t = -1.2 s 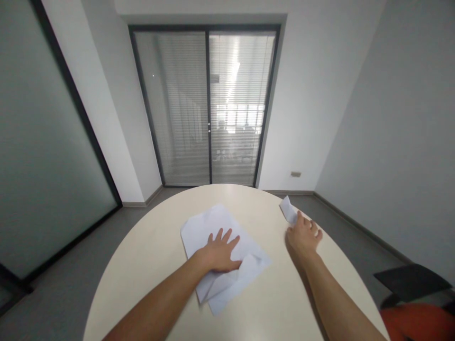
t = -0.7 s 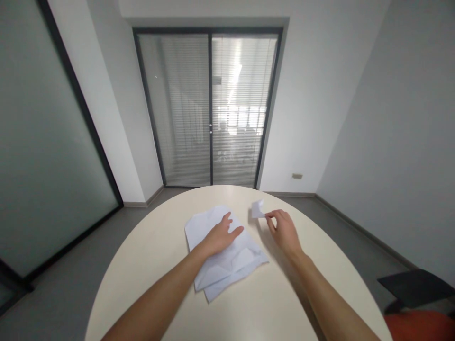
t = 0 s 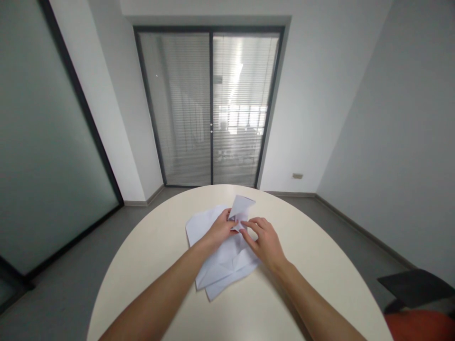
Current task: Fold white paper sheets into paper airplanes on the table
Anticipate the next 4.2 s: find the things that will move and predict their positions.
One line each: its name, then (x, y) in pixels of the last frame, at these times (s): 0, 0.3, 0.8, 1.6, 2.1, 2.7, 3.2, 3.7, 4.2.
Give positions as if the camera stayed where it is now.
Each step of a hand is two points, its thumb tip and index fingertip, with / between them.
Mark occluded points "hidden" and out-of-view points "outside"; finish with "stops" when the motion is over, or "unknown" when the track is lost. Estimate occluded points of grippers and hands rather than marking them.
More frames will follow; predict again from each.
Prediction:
creased white paper sheet: (240, 211) (247, 225) (234, 213) (238, 226) (244, 229) (239, 232) (237, 231) (240, 229) (235, 231)
left hand: (241, 222)/(240, 212) (240, 225)/(245, 216) (228, 212)/(234, 215) (237, 230)/(225, 205) (240, 237)/(239, 213) (232, 228)/(232, 208) (226, 218)/(227, 219) (230, 223)/(231, 225) (227, 216)/(231, 217)
right hand: (243, 231)/(242, 224) (248, 230)/(243, 220) (244, 229)/(242, 230) (245, 231)/(241, 219) (247, 226)/(256, 224) (253, 227)/(252, 228) (251, 225)/(252, 232) (255, 217)/(250, 215) (256, 217)/(249, 218)

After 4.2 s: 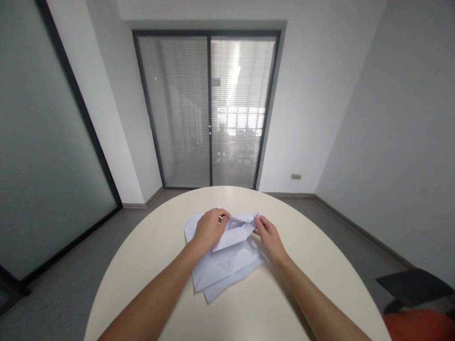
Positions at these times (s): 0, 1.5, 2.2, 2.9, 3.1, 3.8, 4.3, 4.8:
creased white paper sheet: (235, 232) (225, 223) (225, 224) (220, 228) (216, 232) (212, 238) (214, 237) (226, 222)
stack of white paper sheets: (220, 258) (220, 258) (220, 258) (220, 258) (220, 258) (220, 269) (224, 266) (231, 234)
left hand: (226, 217)/(231, 218) (214, 207)/(214, 209) (208, 207)/(210, 207) (188, 202)/(195, 199) (179, 197)/(192, 200) (223, 244)/(223, 229) (223, 251)/(223, 229) (230, 249)/(230, 237)
right hand: (256, 217)/(248, 219) (260, 221)/(257, 221) (265, 220)/(262, 220) (262, 219)/(260, 219) (255, 224)/(253, 224) (242, 257)/(238, 254) (260, 266)/(253, 262) (250, 246)/(245, 243)

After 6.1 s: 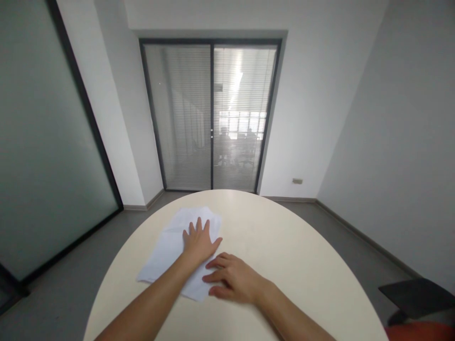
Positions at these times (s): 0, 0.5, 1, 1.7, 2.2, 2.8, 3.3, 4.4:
creased white paper sheet: (182, 246) (174, 249) (174, 250) (162, 233) (160, 228) stops
stack of white paper sheets: (182, 253) (175, 256) (175, 257) (166, 239) (162, 228) stops
left hand: (220, 238)/(209, 221) (209, 232)/(201, 223) (210, 235)/(211, 234) (196, 229)/(199, 220) (224, 230)/(221, 220) unknown
right hand: (211, 295)/(203, 282) (212, 306)/(201, 291) (211, 306)/(202, 289) (250, 245)/(252, 233) (245, 236)/(252, 226) (240, 233)/(241, 224) stops

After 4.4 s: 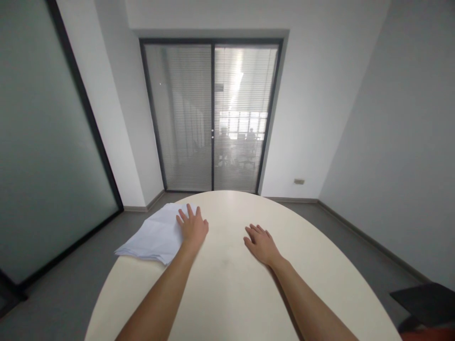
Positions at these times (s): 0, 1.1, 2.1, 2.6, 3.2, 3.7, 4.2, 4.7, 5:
creased white paper sheet: (161, 232) (172, 225) (254, 253) (251, 252) (245, 250) (245, 250) (244, 248) stops
left hand: (204, 222)/(198, 209) (198, 212)/(199, 211) (253, 255)/(255, 237) (237, 243)/(229, 229) (229, 238)/(223, 226) (230, 240)/(223, 227) (223, 234)/(213, 222) (236, 241)/(231, 229) (232, 240)/(227, 228)
right hand: (246, 238)/(246, 228) (247, 238)/(247, 229) (241, 227)/(233, 235) (239, 240)/(237, 232) (242, 239)/(252, 228) (246, 239)/(252, 227) (248, 240)/(249, 231) (253, 237)/(263, 228) (246, 238)/(251, 231)

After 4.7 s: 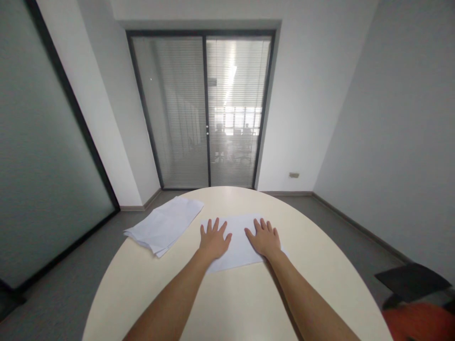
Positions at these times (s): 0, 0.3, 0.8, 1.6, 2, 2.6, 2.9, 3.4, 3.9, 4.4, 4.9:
left hand: (230, 234)/(226, 223) (227, 233)/(222, 223) (232, 239)/(231, 226) (223, 240)/(224, 232) (222, 237)/(222, 233) (222, 237)/(223, 226) (222, 237)/(223, 227) (223, 238)/(224, 228) (224, 239)/(222, 227) (221, 235)/(218, 225) (220, 235)/(220, 225)
right hand: (247, 230)/(257, 221) (240, 231)/(245, 224) (238, 232)/(245, 228) (246, 238)/(241, 236) (246, 240)/(241, 233) (246, 238)/(242, 234) (247, 239)/(242, 234) (247, 237)/(242, 233) (250, 235)/(253, 221) (259, 230)/(256, 226) (252, 230)/(251, 223)

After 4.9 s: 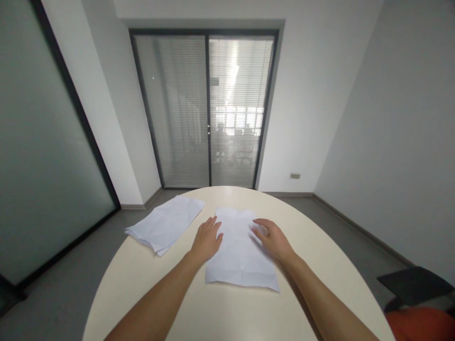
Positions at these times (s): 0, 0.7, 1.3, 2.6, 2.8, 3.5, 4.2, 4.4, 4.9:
creased white paper sheet: (238, 247) (239, 246) (230, 238) (243, 218) (242, 216) (240, 224) stops
left hand: (221, 234)/(221, 224) (227, 240)/(230, 233) (221, 234)/(224, 229) (219, 224)/(214, 232) (218, 224)/(213, 232) (216, 228)/(214, 216) (230, 243)/(233, 234) (229, 239)/(234, 235) (230, 236)/(234, 234)
right hand: (254, 229)/(253, 222) (254, 243)/(250, 234) (251, 280)/(240, 248) (263, 231)/(260, 219) (263, 229)/(258, 228) (265, 231)/(264, 220) (260, 238)/(256, 231) (261, 234)/(256, 232) (260, 233)/(256, 232)

